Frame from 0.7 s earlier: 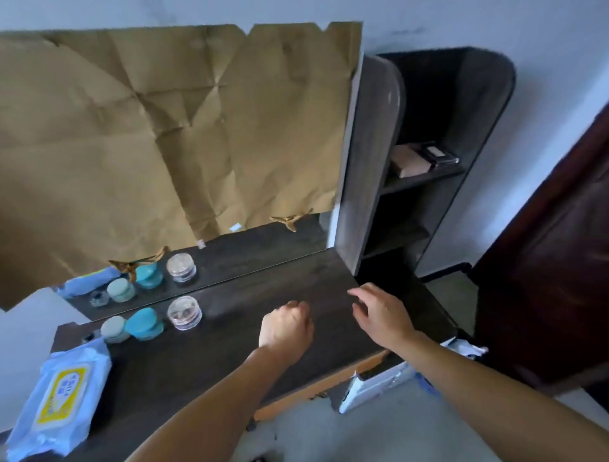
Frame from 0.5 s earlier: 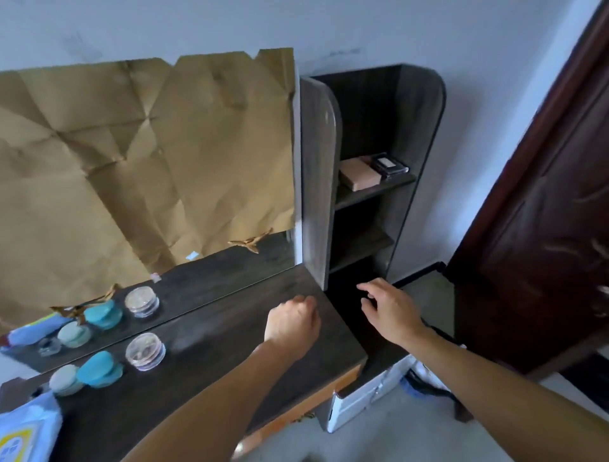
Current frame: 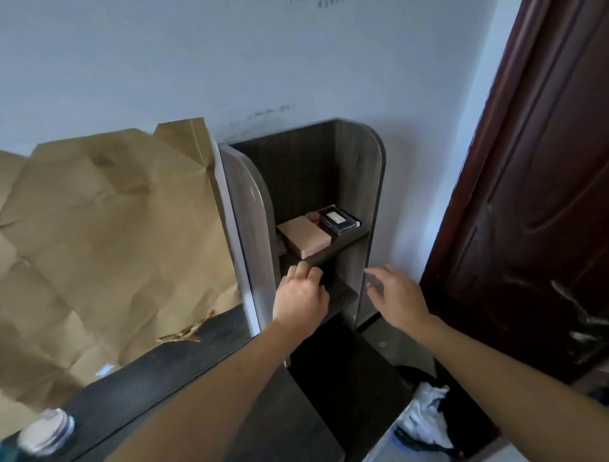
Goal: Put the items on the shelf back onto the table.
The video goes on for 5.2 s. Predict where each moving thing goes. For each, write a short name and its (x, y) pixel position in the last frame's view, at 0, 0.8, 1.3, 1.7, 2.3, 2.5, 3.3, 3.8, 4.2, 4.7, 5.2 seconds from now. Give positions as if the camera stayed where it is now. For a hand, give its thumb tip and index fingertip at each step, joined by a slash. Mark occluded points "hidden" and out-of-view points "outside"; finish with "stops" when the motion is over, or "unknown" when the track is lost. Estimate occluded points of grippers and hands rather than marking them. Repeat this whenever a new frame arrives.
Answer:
pink rectangular makeup palette: (304, 235) (306, 230) (318, 252) (276, 353) outside outside outside outside outside stops
black clear-lidded case with white label: (338, 219) (335, 218) (346, 231) (315, 303) outside outside outside outside outside outside outside
left hand: (324, 282)/(322, 270) (330, 262)/(317, 229) (326, 280)/(328, 254) (287, 406)/(283, 364) outside outside outside outside outside outside (325, 289)/(324, 275)
right hand: (369, 284)/(365, 270) (337, 234)/(334, 216) (367, 250)/(353, 234) (341, 318)/(329, 302) outside outside outside outside outside (319, 440)/(311, 421) (365, 286)/(360, 273)

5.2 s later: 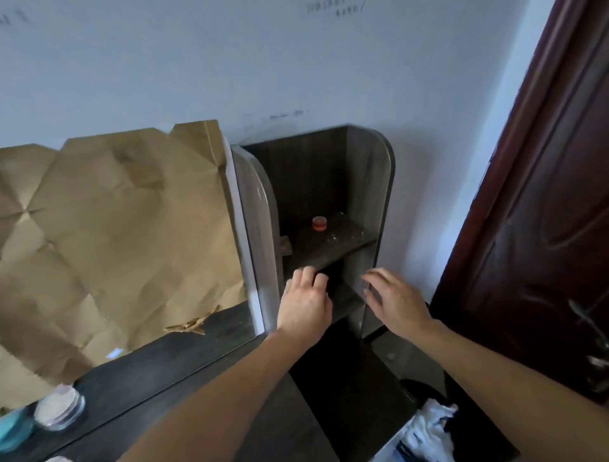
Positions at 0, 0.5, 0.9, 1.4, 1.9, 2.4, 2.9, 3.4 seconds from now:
small red jar: (320, 223) (320, 223) (318, 228) (333, 242) (292, 365) (184, 451) (153, 440) (122, 444)
small brown square compact: (285, 246) (283, 245) (281, 244) (316, 263) outside outside outside outside
left hand: (325, 291)/(326, 277) (309, 250)/(296, 231) (313, 246)/(296, 236) (323, 279)/(325, 264) outside outside outside outside
right hand: (366, 290)/(362, 278) (335, 230)/(331, 218) (319, 230)/(315, 221) (333, 249)/(332, 240) (287, 383)/(287, 367) outside/(174, 457) (155, 452)/(143, 443) (107, 456)/(114, 436)

